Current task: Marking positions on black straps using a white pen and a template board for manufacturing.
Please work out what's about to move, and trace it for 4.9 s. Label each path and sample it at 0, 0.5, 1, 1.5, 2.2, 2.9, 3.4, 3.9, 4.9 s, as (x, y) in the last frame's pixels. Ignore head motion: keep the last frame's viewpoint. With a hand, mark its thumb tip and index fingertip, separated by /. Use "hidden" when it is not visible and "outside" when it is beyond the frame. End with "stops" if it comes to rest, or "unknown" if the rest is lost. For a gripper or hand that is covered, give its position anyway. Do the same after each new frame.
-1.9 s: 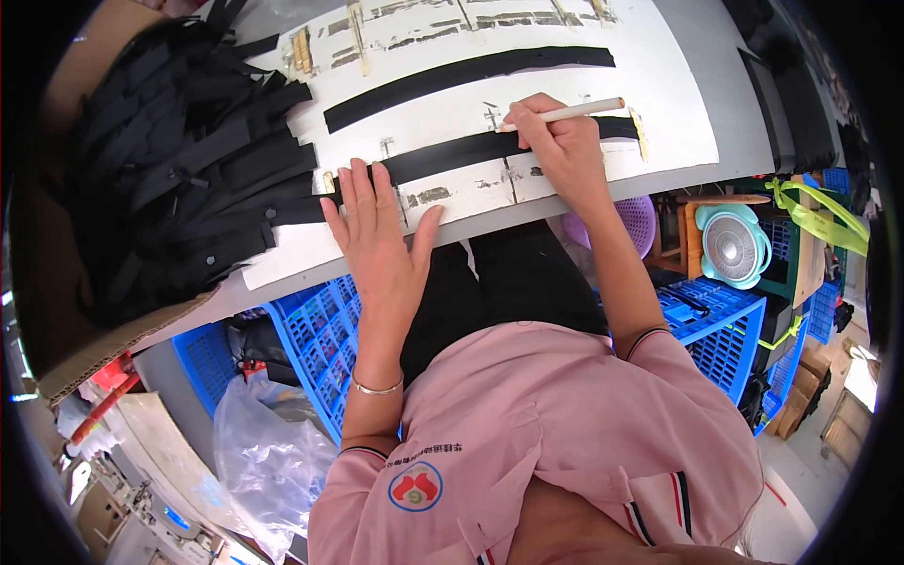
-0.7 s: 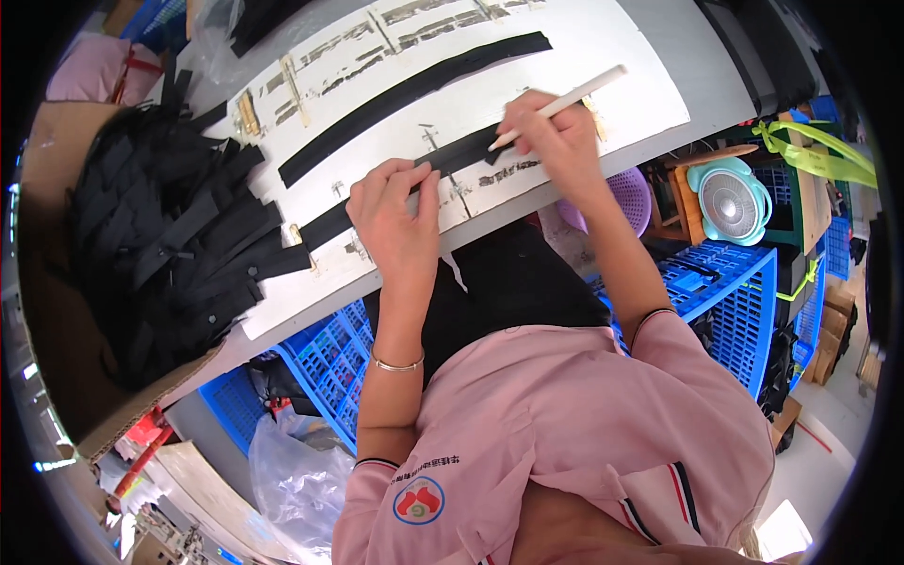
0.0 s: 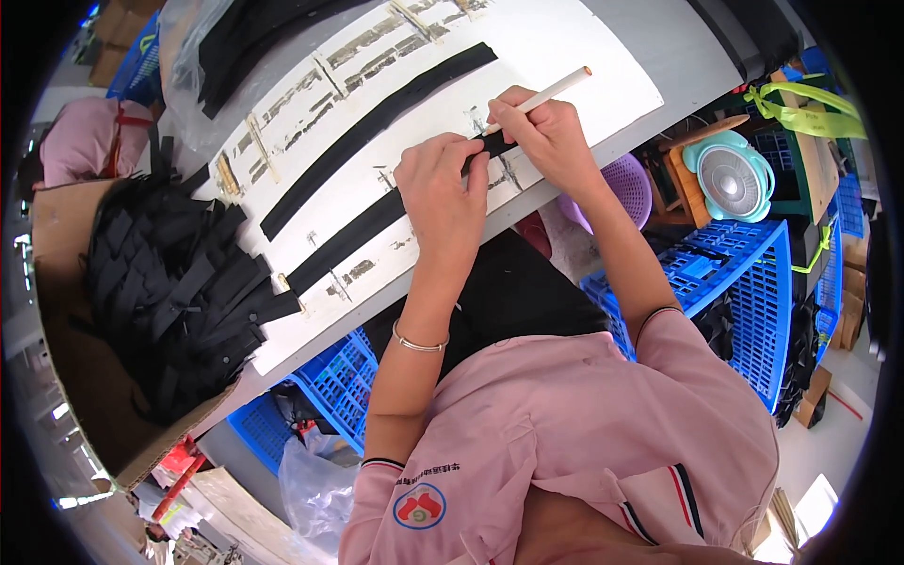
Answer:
white marking pen: (537, 100) (540, 104) (565, 103) (564, 90) (560, 94) (553, 188) (569, 191) (375, 207) (388, 202)
black zipper strap: (405, 202) (405, 202) (412, 195) (379, 141) stops
black zipper strap: hidden hidden (261, 311) (261, 311) (257, 298) (401, 205) stops
left hand: (484, 159)/(479, 151) (483, 158)/(479, 151) (464, 200)/(445, 168) (365, 243)/(359, 205) (322, 252)/(311, 246) (418, 246)/(382, 213) (371, 283)/(331, 259) stops
right hand: (495, 110)/(492, 124) (498, 119)/(501, 131) (523, 107)/(517, 128) (528, 88)/(517, 105) (522, 87)/(513, 102) (529, 166)/(514, 131) (536, 148)/(522, 121) (339, 230)/(337, 230) (359, 235)/(363, 242)

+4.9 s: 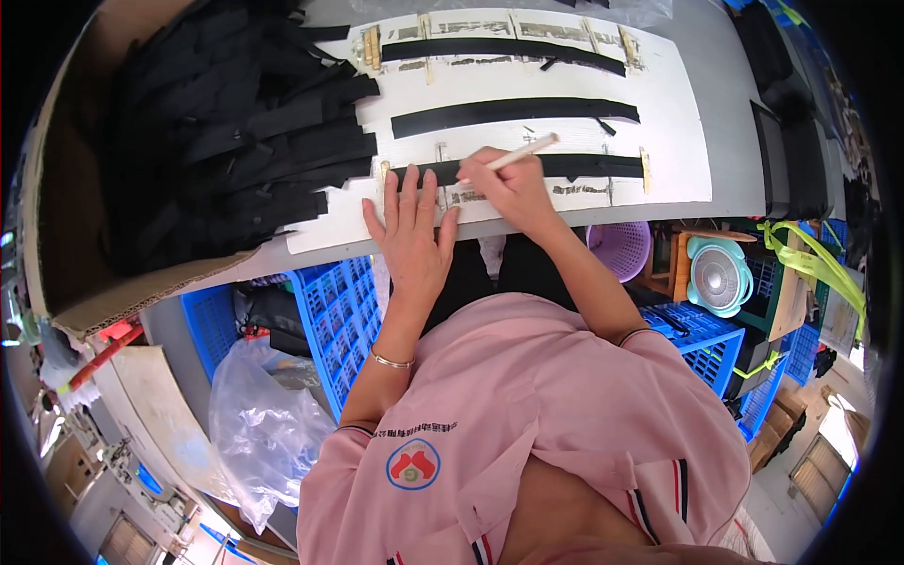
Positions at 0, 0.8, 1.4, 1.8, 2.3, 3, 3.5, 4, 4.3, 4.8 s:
white marking pen: (511, 157) (580, 150) (571, 150) (655, 157) (640, 157) (640, 162) (658, 172) (661, 168) (656, 163) (650, 160)
black zipper strap: (518, 165) (518, 165) (518, 165) (518, 165) (518, 165) (518, 165) (522, 170) (515, 87) stops
left hand: (454, 212)/(432, 176) (513, 188)/(508, 160) (518, 172)/(518, 166) (511, 174)/(513, 166) (591, 173)/(589, 162) (589, 175)/(589, 164) (574, 195)/(571, 164) (553, 112)/(544, 82) (379, 133)/(376, 106) (316, 157)/(310, 143)
right hand: (472, 168)/(467, 175) (544, 142)/(539, 150) (540, 154)/(537, 163) (627, 143)/(613, 151) (614, 144)/(604, 151) (613, 157)/(605, 162) (632, 156)/(617, 167) (637, 146)/(623, 145) (631, 142)/(617, 141) (624, 143)/(613, 141)

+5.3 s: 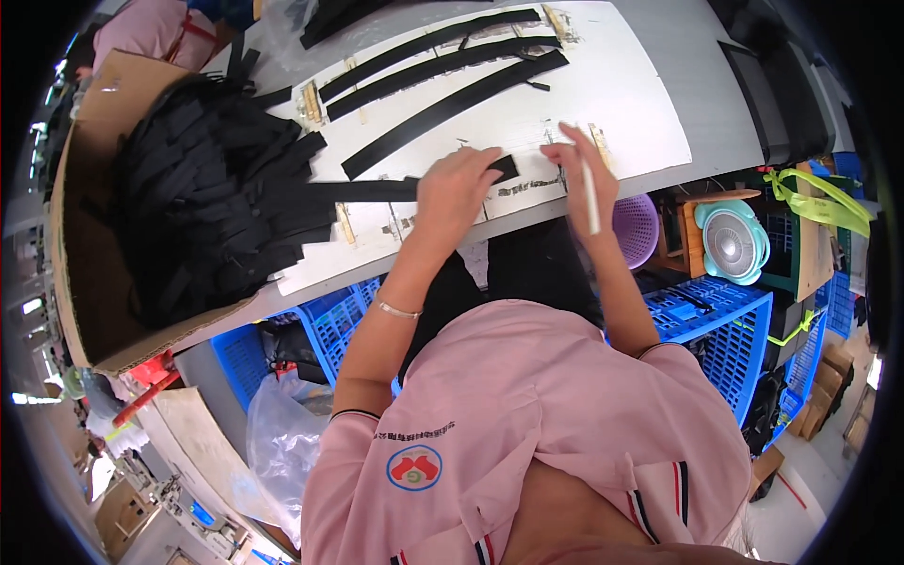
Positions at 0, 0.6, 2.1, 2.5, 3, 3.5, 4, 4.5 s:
white marking pen: (589, 191) (604, 201) (522, 187) (449, 176) (448, 185) (447, 191) (532, 159) (527, 162)
black zipper strap: (388, 191) (471, 173) (470, 181) stops
left hand: (490, 170)/(490, 153) (442, 211)/(433, 185) (417, 233)/(386, 206) (422, 235)/(393, 206) unknown
right hand: (561, 150)/(560, 128) (583, 186)/(596, 155) (484, 179)/(472, 160) (413, 182)/(405, 183) (410, 189)/(405, 188) (407, 205)/(409, 208) (494, 154)/(485, 163) (488, 159)/(484, 165)

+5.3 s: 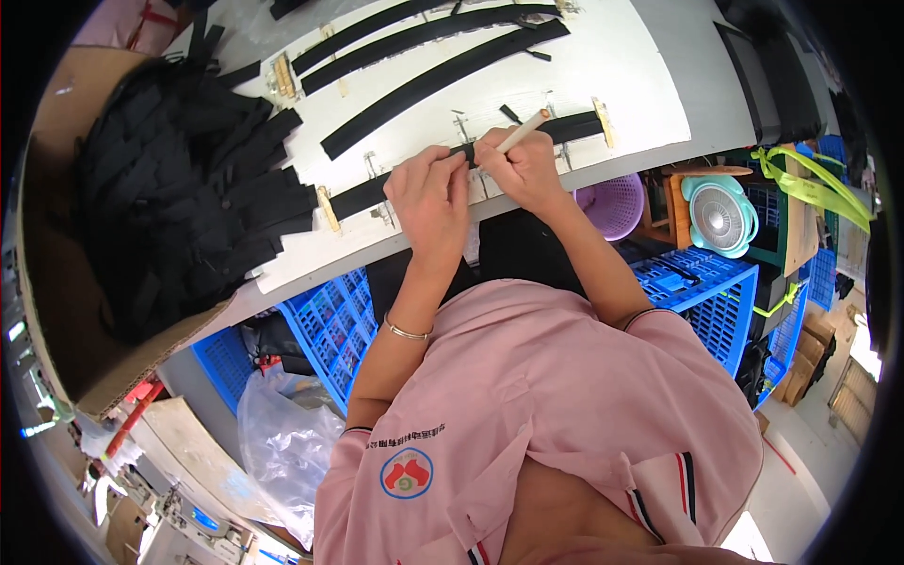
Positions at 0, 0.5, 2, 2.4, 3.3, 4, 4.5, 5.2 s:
white marking pen: (514, 138) (609, 117) (624, 127) (633, 123) (617, 122) (607, 186) (610, 185) (447, 159)
black zipper strap: (466, 155) (466, 155) (465, 157) (430, 68) (437, 78) stops
black zipper strap: hidden hidden hidden hidden (266, 219) (459, 146) (464, 155) (463, 155)
left hand: (463, 168)/(459, 160) (456, 171)/(453, 162) (527, 166)/(525, 139) (501, 81)/(483, 50) (355, 174)/(348, 166) (478, 197)/(444, 154) (422, 223)/(377, 190) (430, 220)/(377, 188)
right hand: (482, 144)/(484, 155) (576, 105)/(559, 118) (593, 119)/(577, 133) (601, 103)/(581, 103) (582, 104)/(566, 97) (593, 153)/(598, 122) (599, 149)/(599, 124) (401, 167)/(397, 167)

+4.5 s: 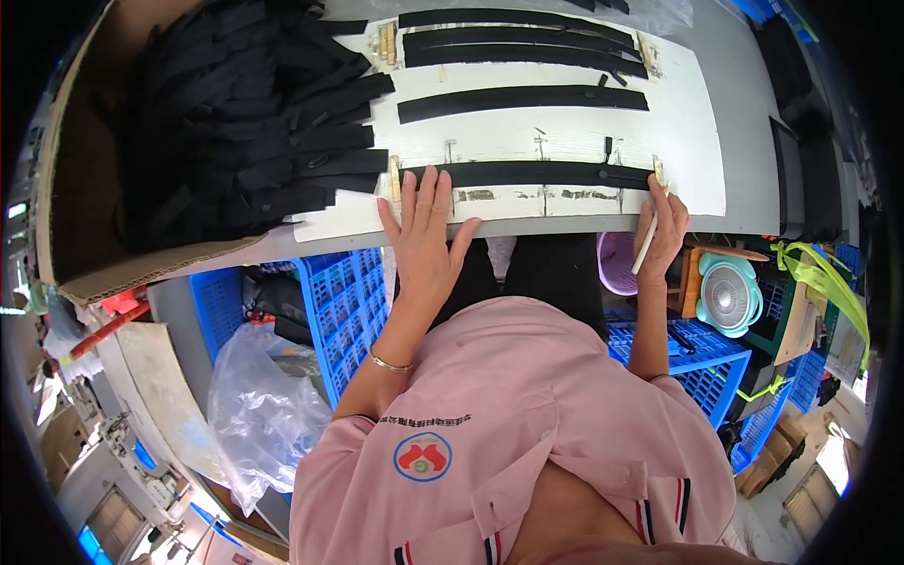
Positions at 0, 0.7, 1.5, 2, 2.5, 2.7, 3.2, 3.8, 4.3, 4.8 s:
white marking pen: (647, 237) (517, 169) (510, 174) (600, 170) (590, 167) (587, 165) (582, 160) (658, 171) (648, 171) (650, 171)
right hand: (645, 203)/(652, 180) (474, 163)/(468, 162) (468, 175)/(467, 180) (566, 155)/(556, 159) (556, 153)/(551, 159) (554, 152)/(549, 158) (548, 159)/(545, 170) (631, 156)/(619, 161) (624, 154)/(615, 160) (623, 164)/(616, 172)

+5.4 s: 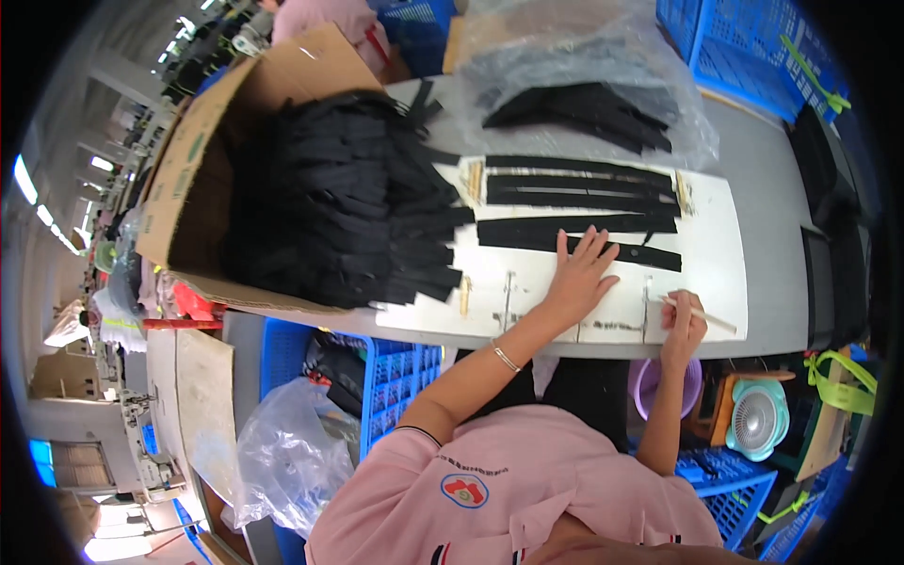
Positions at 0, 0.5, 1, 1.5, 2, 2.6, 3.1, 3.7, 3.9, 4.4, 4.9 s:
white marking pen: (698, 314) (696, 299) (680, 294) (624, 341) (646, 333) (669, 350) (624, 336) (559, 284) (557, 285) (553, 289) (631, 291)
black zipper strap: hidden hidden (399, 252) (531, 278) (548, 280) (574, 290) (568, 295) stops
left hand: (614, 280)/(613, 249) (439, 252)/(444, 225) (494, 247)/(495, 239) (613, 303)/(617, 273) (601, 314)/(602, 277) (518, 321)/(500, 281) (516, 328)/(497, 290) unknown
right hand: (682, 295)/(669, 297) (684, 278)/(674, 269) (671, 277)/(661, 271) (617, 321)/(627, 301) (639, 313)/(652, 294) (666, 327)/(672, 313) (607, 296)/(609, 273) (526, 281)/(522, 281) (525, 279)/(522, 279) (522, 291)/(521, 297) (603, 279)/(595, 284)

